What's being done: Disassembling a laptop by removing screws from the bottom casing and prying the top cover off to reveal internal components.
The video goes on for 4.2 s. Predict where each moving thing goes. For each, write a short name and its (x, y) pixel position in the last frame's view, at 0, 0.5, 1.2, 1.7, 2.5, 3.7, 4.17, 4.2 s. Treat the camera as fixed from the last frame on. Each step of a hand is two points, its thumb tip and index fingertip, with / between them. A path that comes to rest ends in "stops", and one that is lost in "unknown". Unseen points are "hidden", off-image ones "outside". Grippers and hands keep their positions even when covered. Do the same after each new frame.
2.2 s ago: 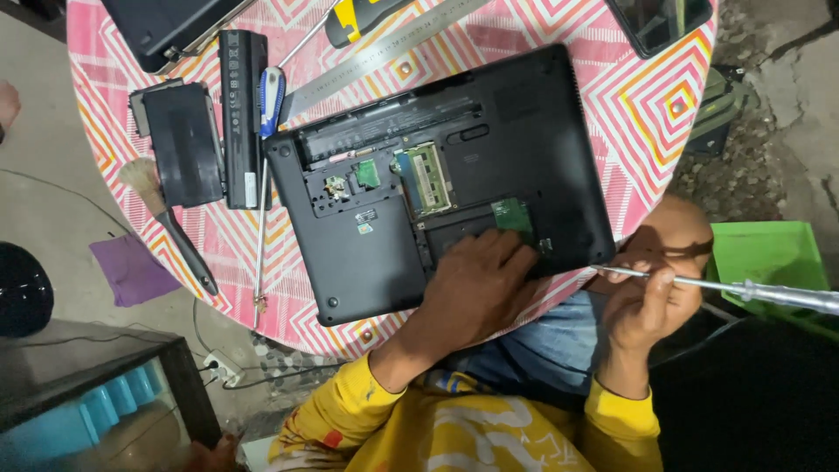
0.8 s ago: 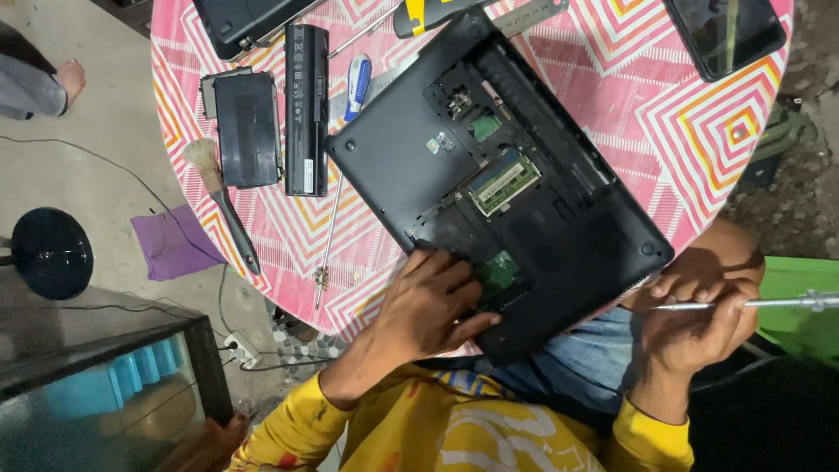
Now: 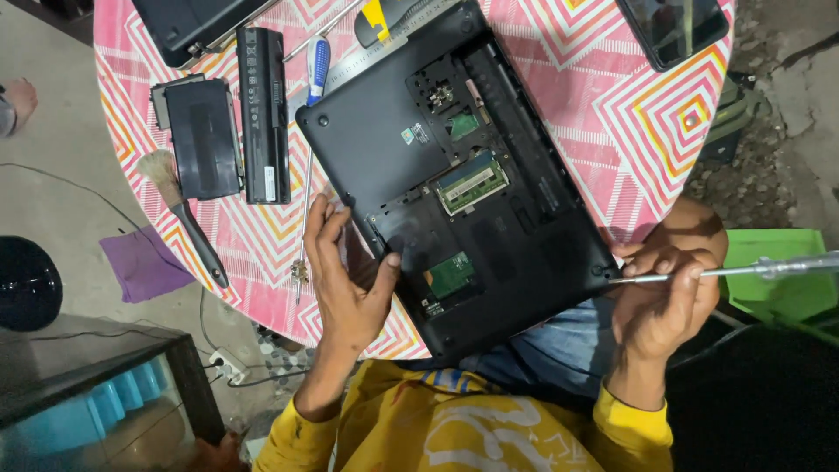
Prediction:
black laptop: (459, 184) (456, 188) (452, 206) (445, 211) (454, 205) (445, 204) stops
clear-handled screwdriver: (741, 271) (720, 287) (654, 308) (625, 311) (567, 310) (523, 199) (294, 136) (293, 134)
left hand: (393, 253)/(351, 213) (382, 227)/(341, 170) (350, 213)/(363, 146) (343, 205)/(366, 149) (361, 172)/(373, 117) (343, 175)/(360, 163) (360, 176)/(374, 155) (360, 177)/(370, 149)
right hand: (695, 266)/(664, 273) (670, 286)/(651, 302) (599, 325)/(586, 342) (565, 331)/(552, 344) (516, 340)/(501, 356) (526, 214)/(525, 220) (337, 131)/(356, 135) (336, 133)/(358, 134)

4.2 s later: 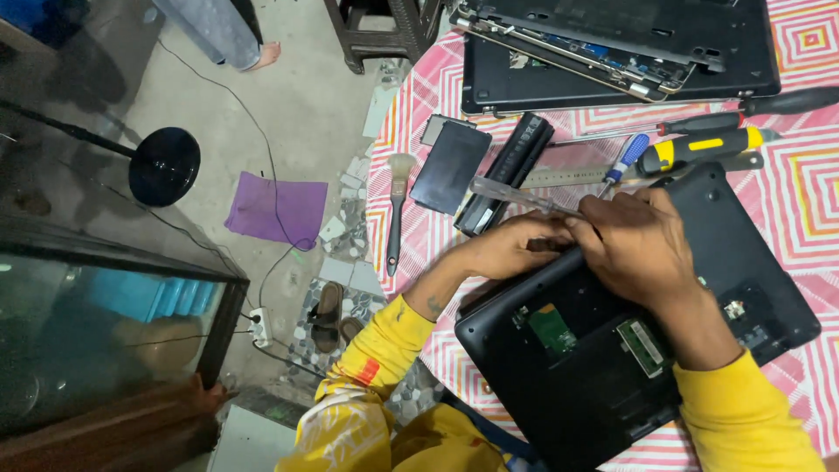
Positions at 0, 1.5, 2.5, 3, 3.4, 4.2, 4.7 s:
black laptop: (629, 321) (656, 350) (665, 356) (678, 332) (720, 362) (711, 384) (657, 348)
clear-handled screwdriver: (544, 205) (675, 216) (727, 225) outside outside outside outside
laptop top cover with keyboard: hidden hidden hidden (645, 366) (743, 404) (723, 446) (662, 394)
blue-handled screwdriver: (610, 184) (496, 180) (475, 187) stops
left hand: (561, 258)/(583, 243) (484, 242)/(479, 240) (540, 309)/(555, 292) (572, 289)/(606, 262) (570, 279)/(600, 242) (557, 242)/(565, 224) (580, 218)/(608, 209)
right hand: (580, 222)/(595, 231) (699, 232)/(711, 266) (739, 243)/(755, 279) outside/(814, 343) outside outside outside

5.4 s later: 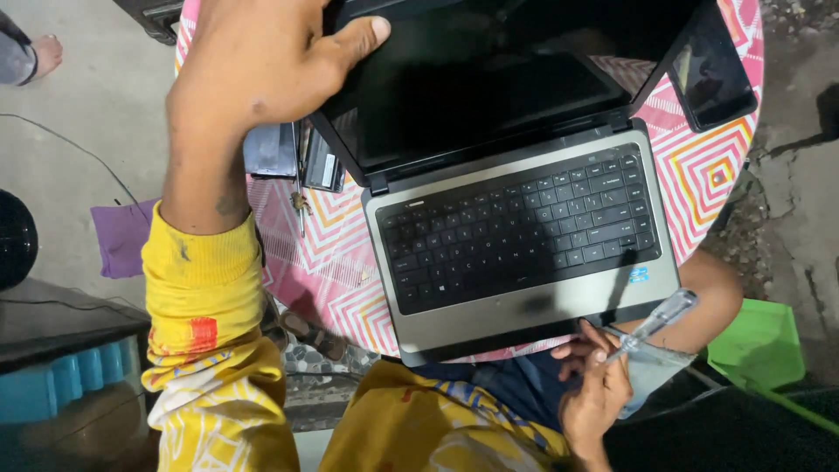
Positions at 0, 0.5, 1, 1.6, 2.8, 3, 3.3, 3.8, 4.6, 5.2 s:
black laptop: (514, 210) (523, 208) (527, 206) (506, 216) (503, 170) stops
clear-handled screwdriver: (632, 340) (736, 275) (700, 265) (727, 215) (807, 186) (786, 232) (782, 272) (778, 322) (737, 301) (714, 305)
laptop top cover with keyboard: (522, 246) (531, 242) (529, 234) (514, 243) (533, 218) (540, 237) (562, 263) (564, 298) (550, 279) (510, 265)
left hand: (374, 31)/(303, 41) (327, 170)/(290, 121) (391, 257)/(366, 218) (370, 237)/(340, 214) (347, 238)/(332, 203) (343, 264)/(349, 244) (379, 275)/(403, 283) (380, 341)/(377, 293) (412, 316)/(421, 290) (377, 307)/(382, 274)
right hand: (603, 347)/(586, 330) (706, 275)/(673, 278) (688, 256)/(665, 252) (687, 235)/(671, 220) (798, 184)/(749, 204) outside/(810, 191) unknown

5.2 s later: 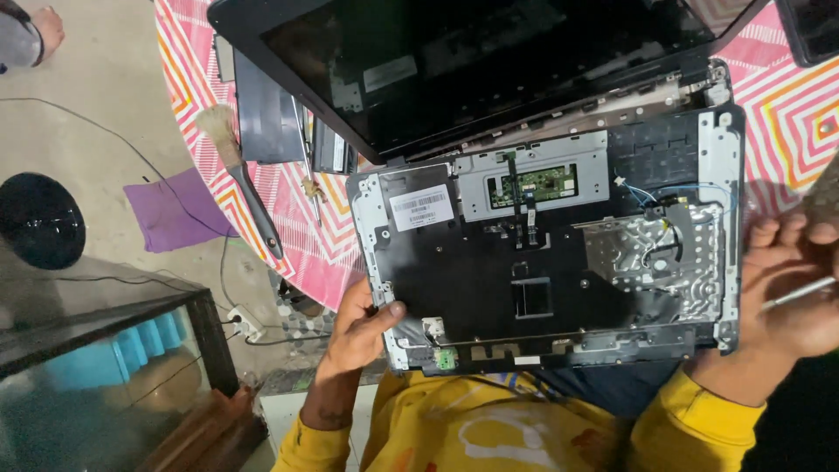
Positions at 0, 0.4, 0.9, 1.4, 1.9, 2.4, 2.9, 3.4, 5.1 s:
clear-handled screwdriver: (806, 291) (755, 286) (826, 202) (740, 280) (779, 232) (796, 226) (815, 211) (818, 184) (815, 167)
laptop top cover with keyboard: (551, 249) (538, 248) (532, 237) (538, 245) (537, 238) (531, 244) (535, 252) (486, 265) hidden
left hand: (402, 302)/(406, 265) (407, 292)/(407, 259) (395, 272)/(367, 242) (395, 267)/(356, 232) (398, 264)/(360, 229) (393, 269)/(356, 233) (407, 310)/(380, 247) (268, 364)/(238, 309) unknown
right hand: outside/(833, 240) (798, 224)/(765, 222) (788, 212)/(747, 247) (756, 224)/(718, 203) (755, 219)/(722, 255) (771, 213)/(743, 203) (794, 209)/(761, 234) (787, 191)/(762, 201) (750, 205)/(733, 186)

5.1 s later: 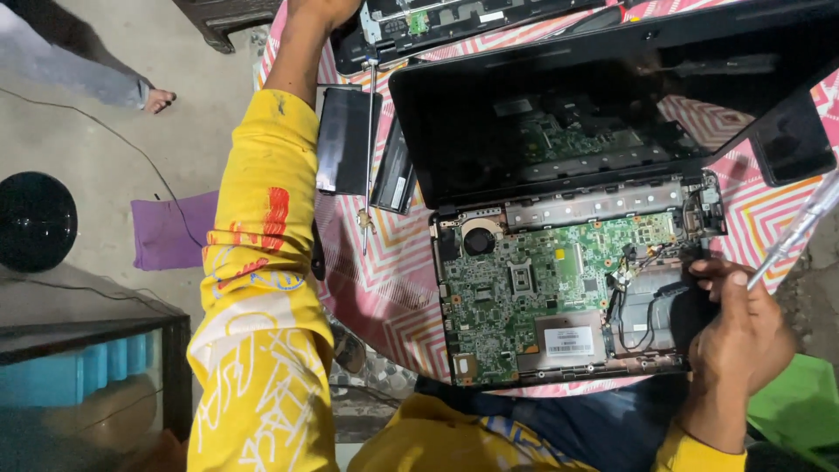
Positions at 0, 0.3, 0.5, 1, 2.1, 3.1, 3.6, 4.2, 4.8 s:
clear-handled screwdriver: (780, 246) (773, 250) (768, 258) (735, 347) (722, 323) (711, 327) (565, 309) (559, 307) (559, 321)
right hand: (733, 271)/(718, 256) (729, 272)/(704, 271) (741, 277)/(706, 299) (723, 330)/(694, 311) (690, 307)/(662, 302) (653, 299)/(647, 294) (518, 257)/(513, 255) (517, 256)/(508, 256) (514, 261)/(507, 262)

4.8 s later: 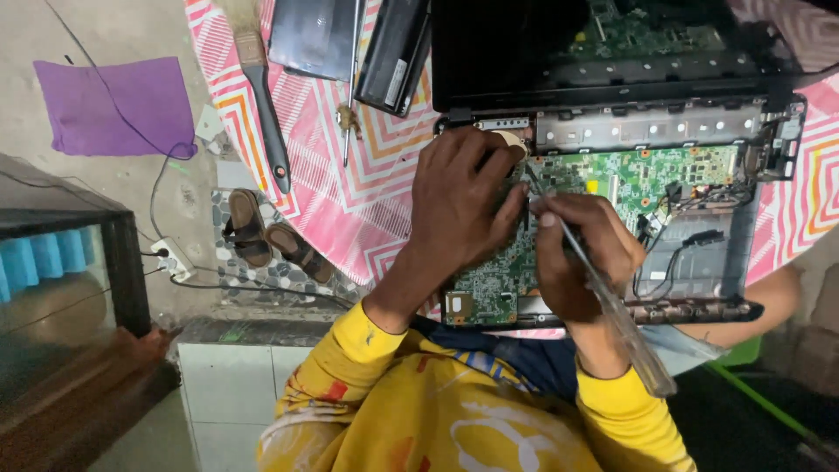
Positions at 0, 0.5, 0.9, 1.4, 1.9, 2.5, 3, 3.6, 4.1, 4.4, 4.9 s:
clear-handled screwdriver: (598, 285) (592, 263) (592, 263) (584, 270) (594, 272) (604, 277) (598, 274) (581, 278) (598, 296) (621, 281) (629, 294)
left hand: (524, 180)/(519, 155) (522, 177)/(517, 152) (522, 175)/(516, 153) (522, 177)/(517, 154) (523, 178)/(521, 154) (515, 190)/(515, 153) (524, 183)/(519, 156) (521, 180)/(530, 152) (519, 183)/(527, 148) (522, 179)/(531, 158) (543, 186)/(540, 167)
right hand: (550, 203)/(539, 204) (549, 180)/(542, 185) (545, 182)/(540, 188) (549, 186)/(537, 188) (550, 192)/(538, 196) (556, 198)/(543, 190) (553, 183)/(545, 190) (547, 193)/(536, 198) (558, 206)/(551, 215) (561, 206)/(557, 211) (584, 211)/(570, 208)

